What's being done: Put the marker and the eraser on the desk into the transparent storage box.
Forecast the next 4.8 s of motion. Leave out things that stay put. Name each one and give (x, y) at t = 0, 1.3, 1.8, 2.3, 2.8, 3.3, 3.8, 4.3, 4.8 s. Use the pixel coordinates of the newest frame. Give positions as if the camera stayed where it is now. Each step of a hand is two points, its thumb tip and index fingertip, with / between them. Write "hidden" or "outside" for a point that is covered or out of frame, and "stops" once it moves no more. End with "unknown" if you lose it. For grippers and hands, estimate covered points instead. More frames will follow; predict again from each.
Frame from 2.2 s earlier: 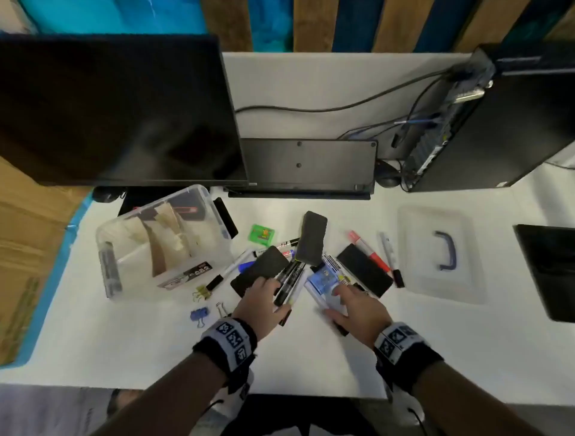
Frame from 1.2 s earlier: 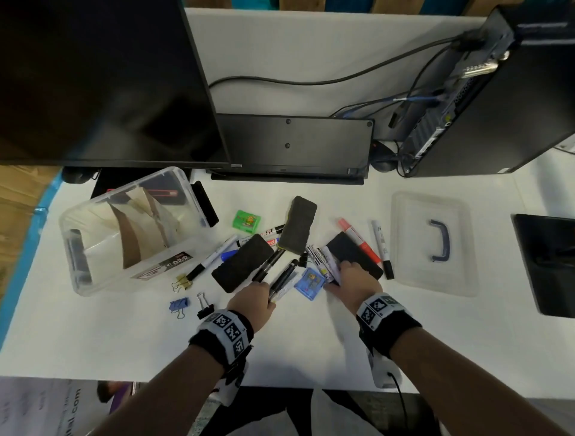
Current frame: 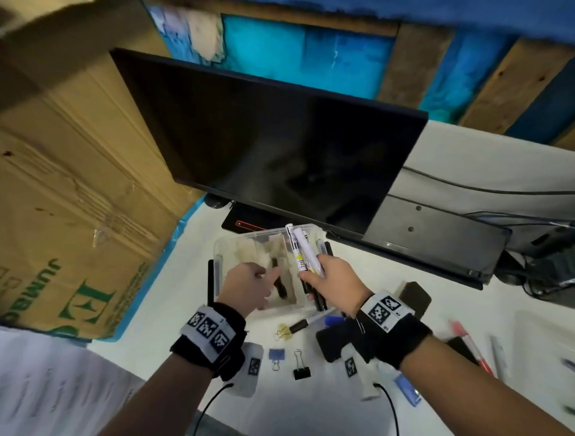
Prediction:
bunch of white markers: (304, 254) (281, 280) stops
bunch of black- and blue-capped whiteboard markers: (329, 317) (363, 308) (359, 313) (354, 316) (340, 310) (339, 308) (343, 299) (358, 316) (314, 301)
black marker: hidden (365, 355) (378, 355) (414, 339) (476, 331) (464, 327) (497, 324) (496, 346) (430, 273)
red marker: (472, 347) (472, 347) (472, 347) (472, 347) (472, 347) (464, 337) (493, 333) (508, 349) (432, 294)
grey marker with black cap: (499, 358) (499, 358) (499, 358) (499, 358) (499, 358) (499, 358) (499, 358) (469, 332) (434, 301)
black eraser: (336, 340) (359, 333) (356, 353) stops
left hand: (279, 267)/(270, 283) (360, 315)/(355, 302) (350, 324)/(353, 311) (350, 328)/(343, 316) (341, 331)/(330, 317) (343, 331)/(331, 316) (347, 324)/(337, 318) (382, 339)/(376, 335) (331, 320)/(333, 308)
right hand: (299, 271)/(305, 271) (368, 344)/(385, 363) (369, 357)/(387, 368) (415, 356)/(419, 356) (482, 360)/(477, 338) (470, 345)/(481, 343) (496, 347)/(502, 342) (491, 373)/(501, 374) (416, 296)/(424, 289)

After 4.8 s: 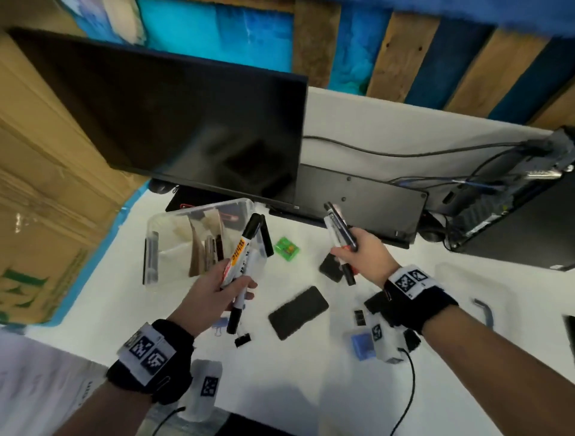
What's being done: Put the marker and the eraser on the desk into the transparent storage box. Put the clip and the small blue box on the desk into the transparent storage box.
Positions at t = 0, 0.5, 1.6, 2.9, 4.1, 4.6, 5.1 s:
bunch of black- and blue-capped whiteboard markers: (242, 265) (141, 246) (209, 248) (215, 252) stops
black marker: (341, 228) (207, 212) hidden hidden hidden hidden hidden
red marker: (341, 246) (176, 218) hidden hidden hidden hidden hidden
grey marker with black cap: (341, 251) (202, 232) hidden hidden hidden hidden hidden
black eraser: (298, 312) (298, 312) (298, 312) (309, 309) (175, 247) (176, 247) (213, 232)
black eraser: (388, 316) hidden hidden (388, 326) (238, 229) (235, 246) (231, 253)
left hand: (246, 275)/(250, 265) (129, 249)/(134, 242) (192, 224)/(193, 231) (315, 324)/(306, 298) (180, 242)/(172, 231) (179, 240)/(176, 227) (208, 227)/(195, 214)
right hand: (330, 250)/(339, 244) (193, 230)/(206, 219) (200, 210)/(214, 208) (384, 310)/(395, 314) (231, 215)/(234, 199) (236, 226)/(233, 217) (220, 206)/(217, 215)

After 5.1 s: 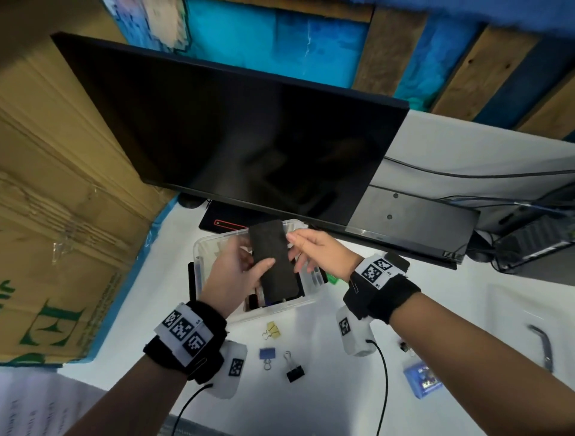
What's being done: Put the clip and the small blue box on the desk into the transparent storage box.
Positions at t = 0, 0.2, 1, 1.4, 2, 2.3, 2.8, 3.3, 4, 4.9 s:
black eraser: (274, 262) (291, 251) (288, 265) (290, 274) (287, 273) (287, 273) (287, 273) (287, 273) hidden hidden
black eraser: (395, 264) (395, 264) (395, 264) (395, 264) (391, 278) (387, 281) (397, 279) (316, 254) (290, 272) (289, 266)
small green box: (332, 278) (332, 278) (332, 278) (332, 278) (332, 278) (343, 282) (363, 289) (263, 282) (226, 301) (233, 300)
left hand: (274, 259)/(258, 244) (273, 254)/(272, 236) (269, 255)/(268, 244) (267, 248)/(269, 242) (391, 293)/(380, 269) (362, 283)/(348, 253) (364, 292)/(365, 276) (275, 299)/(270, 267) (229, 309)/(233, 285) (284, 323)/(287, 313)
right hand: (286, 236)/(283, 245) (296, 238)/(295, 243) (290, 249)/(284, 230) (288, 271)/(288, 258) (402, 281)/(407, 256) (396, 299)/(382, 261) (398, 292)/(407, 272) (298, 242)/(320, 220) (276, 249)/(284, 235) (355, 291)/(361, 270)

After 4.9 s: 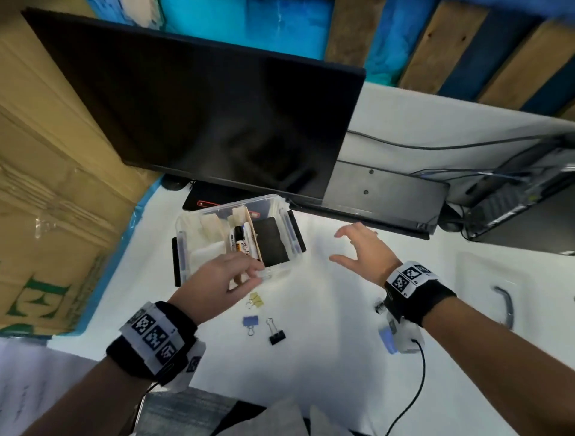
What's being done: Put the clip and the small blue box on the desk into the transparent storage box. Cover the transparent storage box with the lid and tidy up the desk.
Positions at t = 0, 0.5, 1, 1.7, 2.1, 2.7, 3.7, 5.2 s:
small blue box: (389, 338) (386, 335) (393, 317) (382, 306) (377, 305) (365, 304) (220, 253) (215, 273)
yellow binder clip: (254, 300) (254, 300) (254, 300) (254, 300) (257, 299) (259, 304) (165, 282) hidden
blue binder clip: (251, 323) hidden hidden (251, 316) (252, 310) (261, 315) (169, 295) hidden
black binder clip: (277, 335) (282, 336) (275, 314) hidden hidden hidden (153, 298) hidden
black binder clip: (380, 307) (380, 307) (381, 308) (376, 310) (371, 309) (356, 300) hidden hidden
left hand: (260, 281)/(264, 274) (290, 342)/(291, 325) (281, 318)/(286, 311) (260, 324)/(250, 317) (258, 317)/(255, 294) (269, 317)/(263, 299) (179, 290)/(169, 278) (222, 209)/(224, 214)
right hand: (331, 257)/(337, 238) (387, 357)/(386, 322) (393, 331)/(394, 313) (377, 313)/(383, 305) (372, 312)/(377, 305) (354, 324)/(352, 303) (200, 266)/(212, 250) (252, 228)/(247, 218)

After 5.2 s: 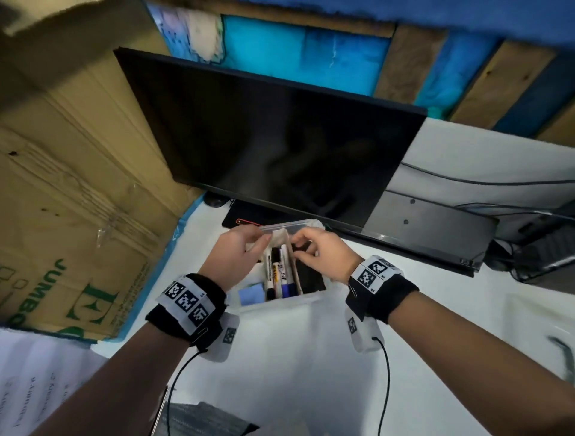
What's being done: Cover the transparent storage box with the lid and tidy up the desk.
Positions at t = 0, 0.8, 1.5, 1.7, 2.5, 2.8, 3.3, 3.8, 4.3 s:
transparent lid with handle: (545, 351) (547, 359) (436, 366) (426, 357) (276, 226) (270, 248) (279, 260) stops
left hand: (270, 234)/(269, 238) (482, 390)/(457, 348) (427, 374)/(389, 317) (423, 372)/(384, 331) (185, 212)/(219, 228) (223, 283)/(214, 245) (233, 280)/(221, 252) (236, 280)/(209, 260) (237, 270)/(224, 263)
right hand: (294, 253)/(290, 243) (517, 408)/(539, 367) (488, 406)/(508, 361) (474, 388)/(503, 339) (354, 211)/(342, 210) (308, 254)/(315, 232) (316, 269)/(327, 234) (319, 269)/(336, 238) (321, 261)/(332, 251)

